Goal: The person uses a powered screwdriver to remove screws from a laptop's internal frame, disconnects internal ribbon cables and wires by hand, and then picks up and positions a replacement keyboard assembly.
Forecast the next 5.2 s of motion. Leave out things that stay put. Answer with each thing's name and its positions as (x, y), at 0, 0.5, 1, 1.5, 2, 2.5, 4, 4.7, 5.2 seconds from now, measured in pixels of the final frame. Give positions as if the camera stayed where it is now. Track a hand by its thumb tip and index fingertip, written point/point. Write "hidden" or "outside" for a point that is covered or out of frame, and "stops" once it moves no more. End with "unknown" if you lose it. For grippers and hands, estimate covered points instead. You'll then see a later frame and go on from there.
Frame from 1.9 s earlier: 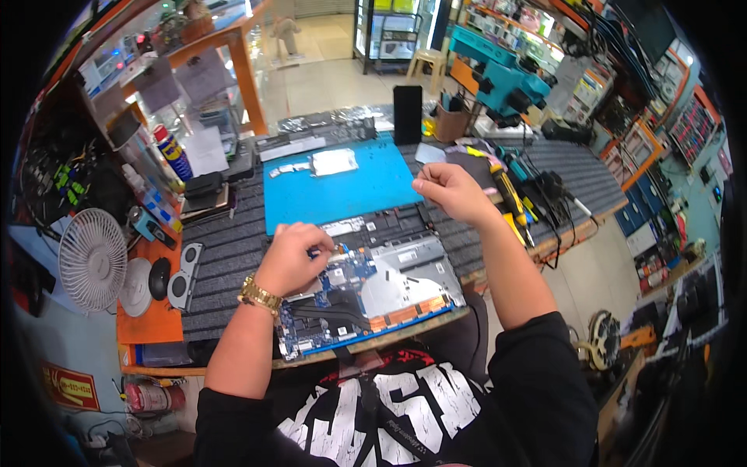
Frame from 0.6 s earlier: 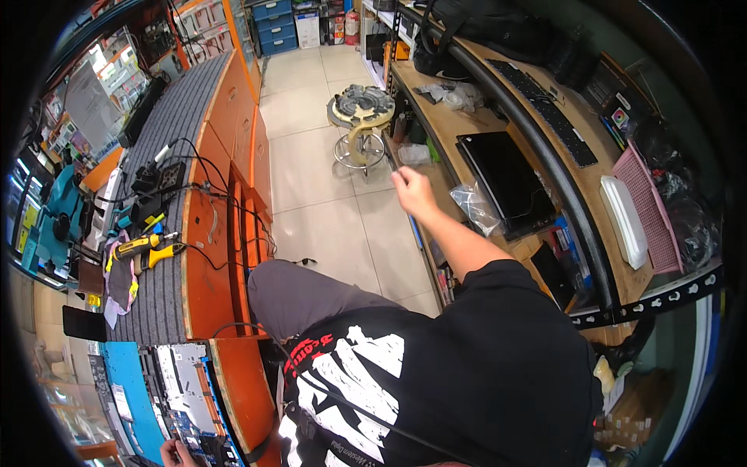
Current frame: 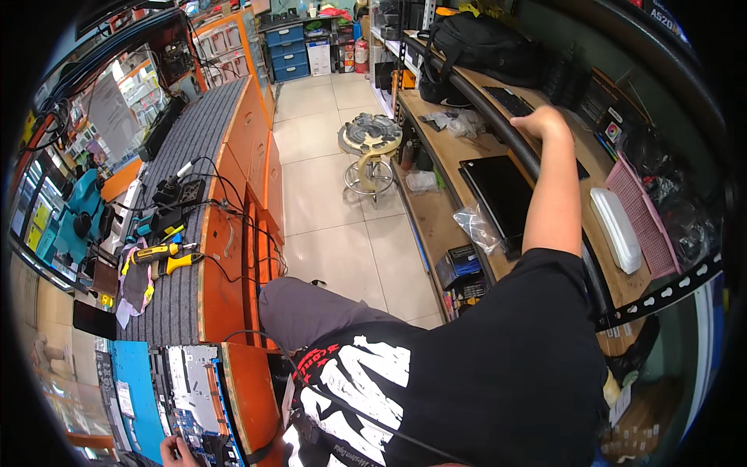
black laptop keyboard: (539, 126) (519, 118) (316, 129) (206, 206) (185, 226) (185, 227) (194, 209) (230, 172) (428, 68)
right hand: (510, 123)/(535, 123) (510, 138)/(538, 117) (383, 159)/(356, 96) (286, 200)/(216, 162) (265, 212)/(186, 185) (264, 213)/(186, 185) (274, 202)/(198, 166) (305, 178)/(244, 130) (461, 101)/(463, 58)

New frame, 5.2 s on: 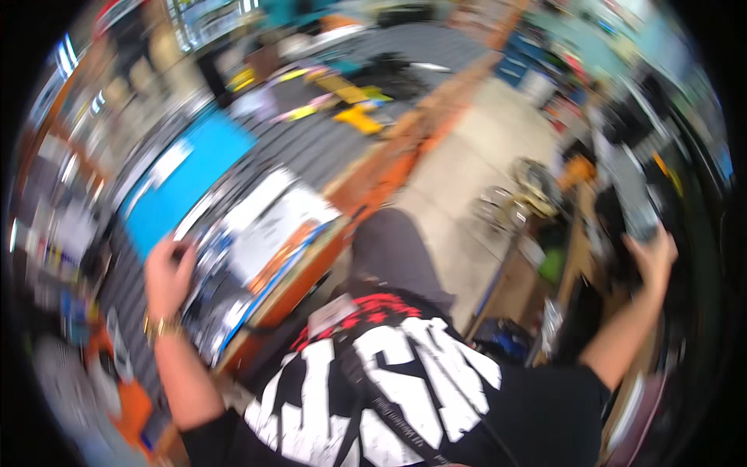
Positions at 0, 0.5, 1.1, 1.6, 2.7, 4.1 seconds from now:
left hand: (188, 251)/(184, 251) (192, 242)/(192, 238) (194, 238)/(195, 238) (199, 239)/(200, 235) (203, 249)/(200, 246) (202, 249)/(199, 245)
right hand: (629, 242)/(654, 217) (633, 289)/(644, 288) (642, 282)/(651, 288) (610, 129)/(606, 107) (213, 225)/(206, 226) (212, 230)/(204, 230)

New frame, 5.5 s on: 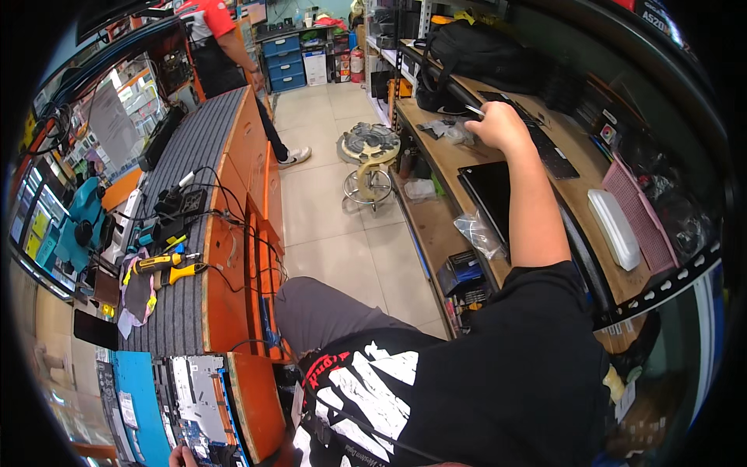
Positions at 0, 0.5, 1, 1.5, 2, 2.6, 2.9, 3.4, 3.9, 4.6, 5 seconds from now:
metal tweezers: (475, 111) (450, 113) (422, 117) (275, 293) (184, 435) (187, 438) (180, 431) (187, 433) stops
left hand: (185, 447)/(182, 447) (186, 448)/(182, 449) (185, 447)/(187, 450) (194, 439)/(191, 437) (196, 443)/(196, 442) (196, 447)/(195, 448) stops
right hand: (468, 128)/(483, 120) (495, 123)/(515, 121) (413, 133)/(428, 112) (161, 372)/(159, 365) (193, 433)/(181, 433) (197, 437)/(185, 434) (188, 433)/(182, 433) (193, 433)/(187, 432) stops

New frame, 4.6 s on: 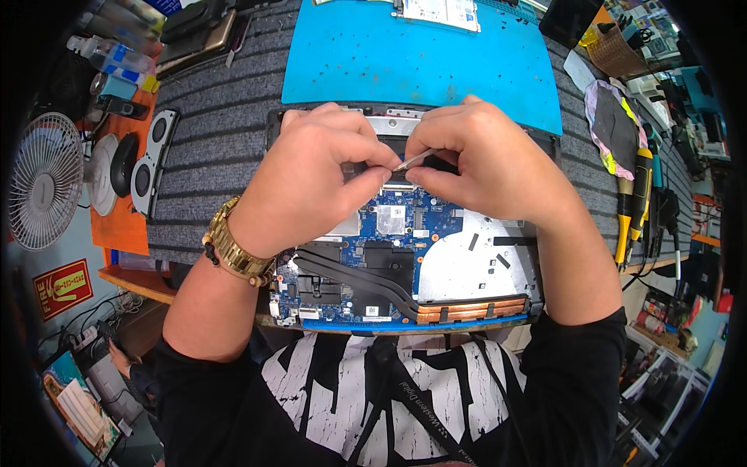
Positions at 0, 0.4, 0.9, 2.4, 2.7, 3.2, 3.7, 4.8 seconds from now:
metal tweezers: (416, 160) (414, 161) (414, 162) (415, 162) (415, 163) (413, 166) (416, 174) (426, 183)
right hand: (421, 176)/(419, 163) (422, 177)/(418, 166) (416, 177)/(415, 162) (423, 173)/(415, 160) (420, 173)/(413, 162) (420, 174)/(410, 163) (423, 179)/(407, 172) (435, 179)/(412, 169)

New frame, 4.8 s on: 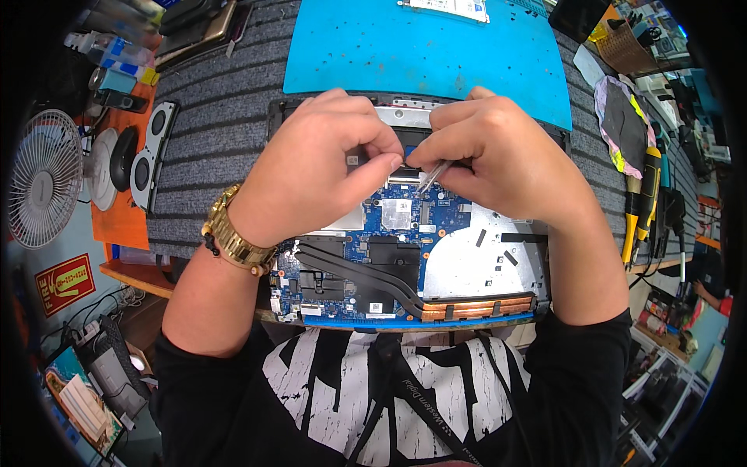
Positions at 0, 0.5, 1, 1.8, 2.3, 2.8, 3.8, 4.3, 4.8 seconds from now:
metal tweezers: (433, 176) (441, 190) (440, 175) (428, 178) (425, 179) (425, 168) (426, 178) stops
right hand: (442, 172)/(418, 161) (453, 186)/(426, 173) (445, 172)/(423, 159) (433, 183)/(421, 166) (430, 184)/(421, 170) (431, 178)/(422, 160) stops

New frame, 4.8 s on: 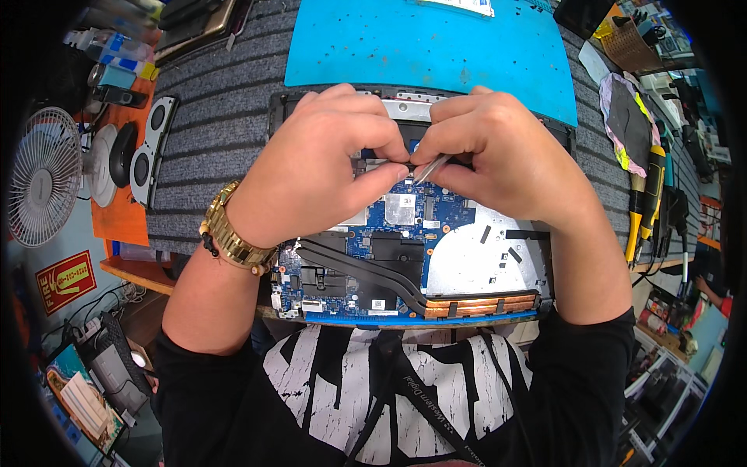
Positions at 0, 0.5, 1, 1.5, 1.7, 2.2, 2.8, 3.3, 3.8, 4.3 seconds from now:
metal tweezers: (432, 169) (421, 170) (466, 108) (455, 127) (456, 142) (448, 149) stops
left hand: (390, 170)/(388, 161) (388, 171)/(386, 156) (394, 174)/(396, 158) (390, 171)/(401, 154) (392, 172)/(401, 153) (387, 172)/(407, 142) (389, 173)/(407, 143) (388, 173)/(409, 142) (391, 175)/(405, 147) (390, 176)/(406, 149)
right hand: (436, 171)/(424, 160) (431, 182)/(429, 164) (463, 121)/(465, 108) (476, 130)/(482, 131) (473, 138)/(484, 135) (464, 148)/(478, 141) (467, 147)/(483, 140) (465, 150)/(480, 141) (462, 150)/(478, 141) (468, 155)/(487, 147)

